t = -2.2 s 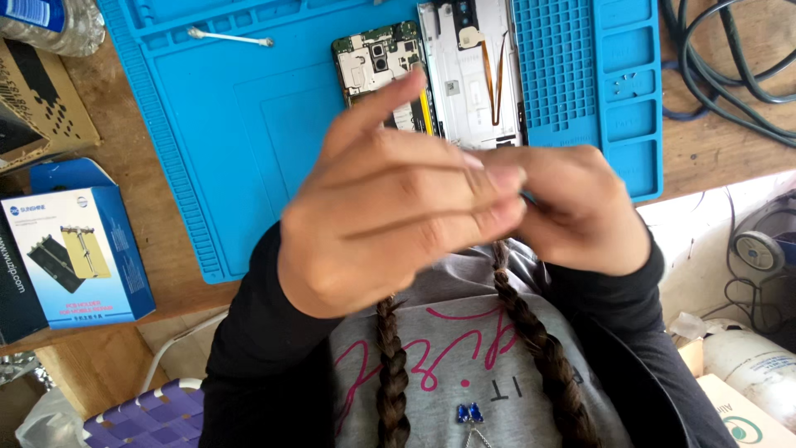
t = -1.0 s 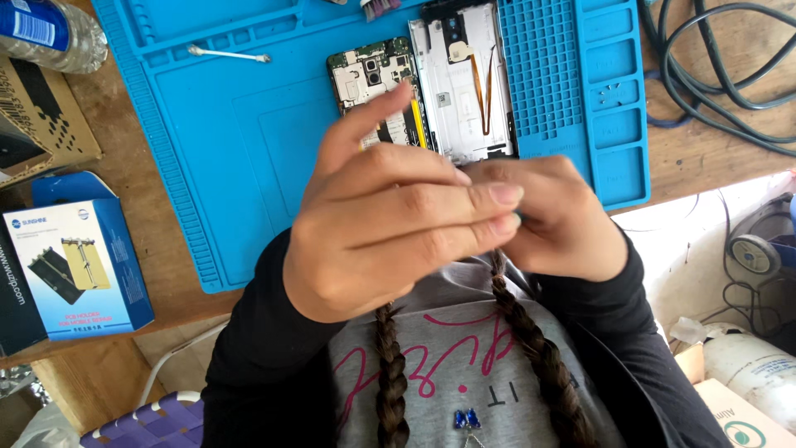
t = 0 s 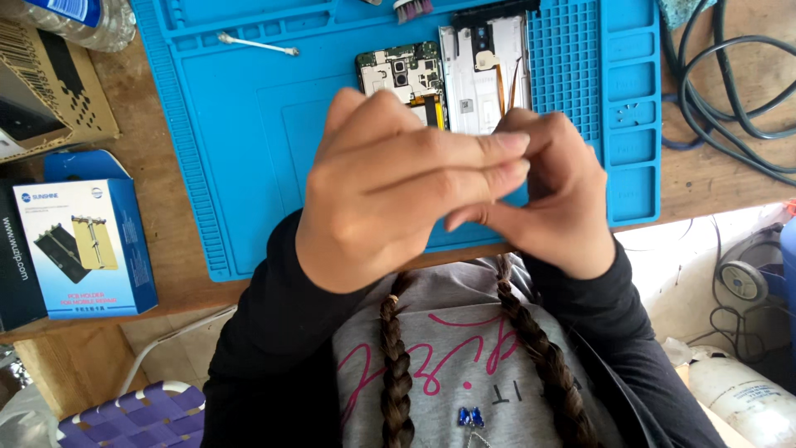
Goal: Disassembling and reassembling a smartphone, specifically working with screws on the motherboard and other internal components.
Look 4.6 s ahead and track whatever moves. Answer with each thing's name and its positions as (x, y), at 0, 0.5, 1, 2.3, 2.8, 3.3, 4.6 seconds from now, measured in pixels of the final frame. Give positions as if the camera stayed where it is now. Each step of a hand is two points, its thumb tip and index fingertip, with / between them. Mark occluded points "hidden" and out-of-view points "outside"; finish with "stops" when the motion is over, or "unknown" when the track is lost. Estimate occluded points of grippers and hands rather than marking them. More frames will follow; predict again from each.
red and black precision screwdriver: hidden (476, 145) (470, 153) (480, 191) (609, 172) (754, 151) (684, 127)
left hand: (483, 180)/(520, 172) (493, 101)/(518, 117) (489, 116)/(509, 125) (490, 178)/(524, 173) (512, 210)/(562, 203) (466, 192)/(479, 164) (477, 193)/(487, 176)
right hand: (439, 213)/(516, 171) (460, 186)/(499, 124) (488, 178)/(475, 109) (446, 201)/(500, 176) (454, 194)/(523, 199) (740, 131)/(741, 131) (663, 85)/(663, 106)

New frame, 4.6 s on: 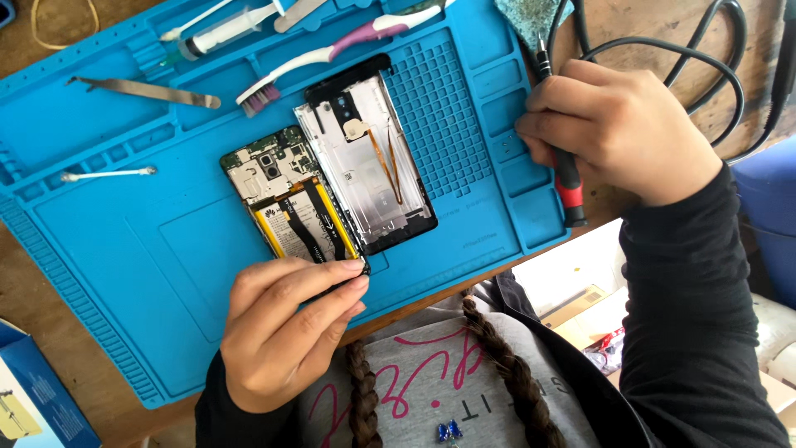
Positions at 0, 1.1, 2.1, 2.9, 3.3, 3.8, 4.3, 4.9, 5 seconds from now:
red and black precision screwdriver: (563, 156) (421, 335) (432, 335) (471, 317) (462, 317) (463, 315) (468, 314) (474, 307) (483, 305)
left hand: (359, 299)/(364, 281) (342, 330)/(351, 328) (306, 314)/(320, 323) (298, 296)/(317, 293) (307, 290)/(321, 284) (311, 289)/(325, 284) (312, 289)/(326, 283) (311, 294)/(322, 292) (308, 295)/(320, 290)
right hand: (535, 116)/(539, 139) (377, 319)/(368, 311) (422, 393)/(453, 288) (471, 330)/(504, 310) (455, 328)/(490, 309) (452, 329)/(487, 307) (460, 326)/(494, 307) (480, 325)/(504, 297) (504, 328)/(513, 295)

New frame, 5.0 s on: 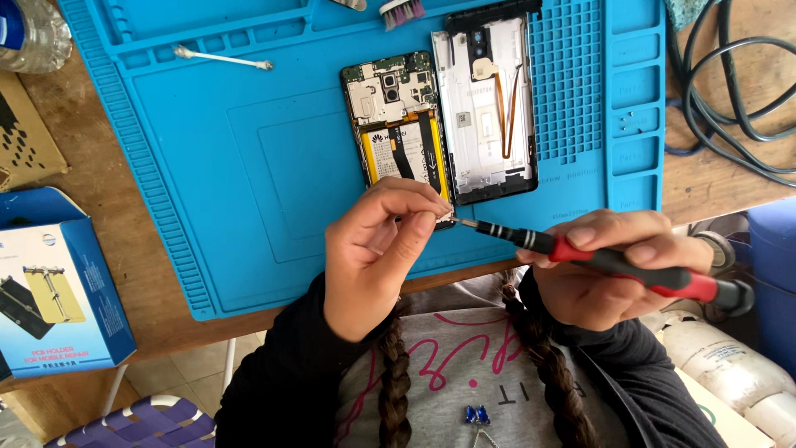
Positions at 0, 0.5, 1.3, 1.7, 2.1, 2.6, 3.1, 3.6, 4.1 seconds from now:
left hand: (428, 217)/(439, 216) (430, 217)/(444, 215) (435, 218)/(445, 219) (438, 221)/(446, 222) (435, 218)/(446, 220) (435, 218)/(447, 222) (435, 218)/(448, 220) (439, 224)/(451, 221) (449, 230)/(449, 226)
right hand: (639, 283)/(641, 256) (634, 311)/(638, 267) (633, 303)/(636, 261) (632, 298)/(635, 256) (637, 298)/(640, 256) (634, 292)/(637, 253) (626, 295)/(634, 251) (622, 285)/(633, 249) (620, 285)/(631, 248)

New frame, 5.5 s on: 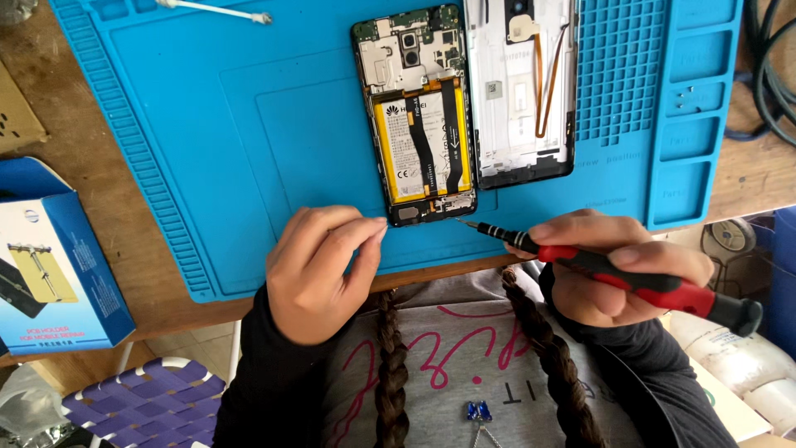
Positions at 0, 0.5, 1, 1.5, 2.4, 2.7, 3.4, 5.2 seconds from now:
red and black precision screwdriver: (612, 270) (590, 267) (627, 241) (612, 253) (590, 254) (587, 255) (600, 254) hidden
tiny phone screw: (459, 220) (450, 219) (481, 198) hidden hidden hidden hidden hidden
left hand: (373, 224)/(379, 222) (375, 221)/(378, 220) (378, 224)/(379, 222) (377, 225)/(380, 223) (375, 228)/(379, 223) (376, 229)/(380, 223) (377, 230)/(379, 224) (574, 311)/(598, 311)
right hand: (611, 295)/(629, 264) (582, 285)/(601, 258) (634, 262)/(646, 230) (597, 230)/(622, 240) (578, 264)/(600, 244) (573, 271)/(598, 243) (580, 227)/(604, 236) (538, 291)/(511, 226)

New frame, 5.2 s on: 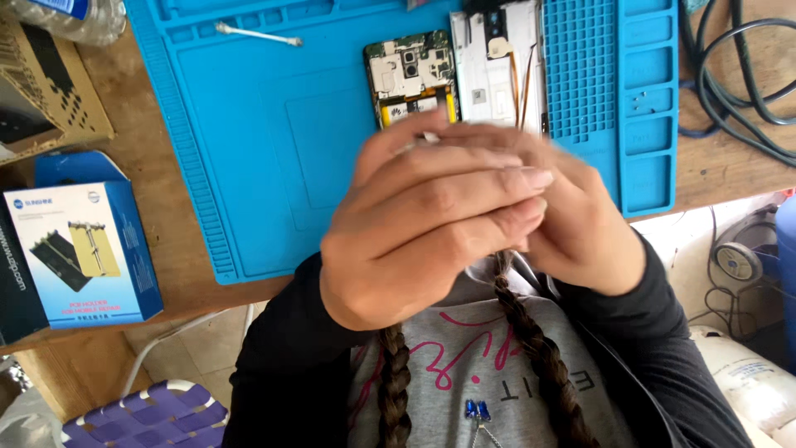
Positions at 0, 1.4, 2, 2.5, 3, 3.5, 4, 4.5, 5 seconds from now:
left hand: (523, 207)/(541, 204) (512, 182)/(527, 175) (526, 187)/(542, 183) (527, 195)/(550, 188) (510, 187)/(527, 175) (514, 200)/(543, 187) (500, 203)/(530, 191) (523, 208)/(537, 187) (509, 205)/(544, 190)
right hand: (505, 219)/(486, 180) (495, 213)/(475, 174) (482, 190)/(518, 187) (486, 194)/(522, 182) (496, 167)/(462, 154) (488, 188)/(488, 186) (473, 190)/(512, 189) (491, 190)/(527, 176) (485, 182)/(492, 171)

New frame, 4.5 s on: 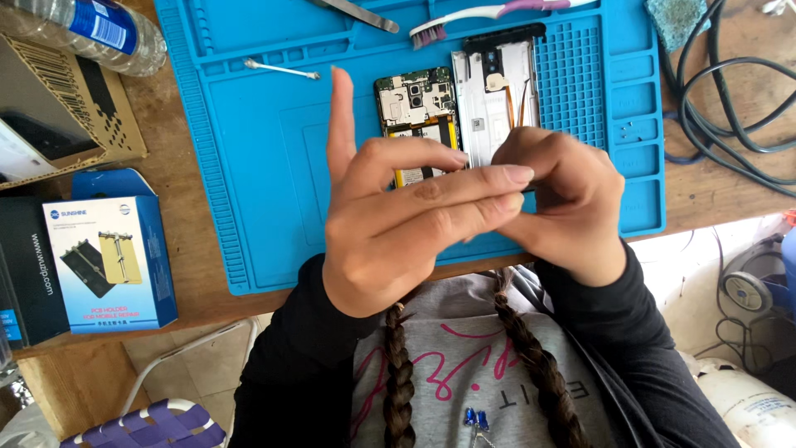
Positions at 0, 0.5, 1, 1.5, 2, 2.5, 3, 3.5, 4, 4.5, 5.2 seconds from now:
red and black precision screwdriver: hidden hidden hidden hidden hidden (527, 192) (730, 184) outside (715, 144) (667, 135) (709, 187)
left hand: (511, 211)/(523, 193) (498, 208)/(530, 195) (509, 213)/(541, 206) (512, 227)/(541, 210) (503, 216)/(525, 202) (513, 223)/(538, 193) (442, 232)/(444, 201) (466, 255)/(448, 179) (511, 276)/(500, 229) (495, 271)/(486, 236) (431, 246)/(426, 231)
right hand: (484, 198)/(517, 187) (480, 191)/(486, 183) (494, 198)/(506, 200) (506, 200)/(488, 201) (505, 196)/(486, 206) (483, 191)/(513, 183) outside/(736, 170) outside (683, 111)/(680, 113) (659, 114)/(649, 130) (661, 144)/(657, 162)

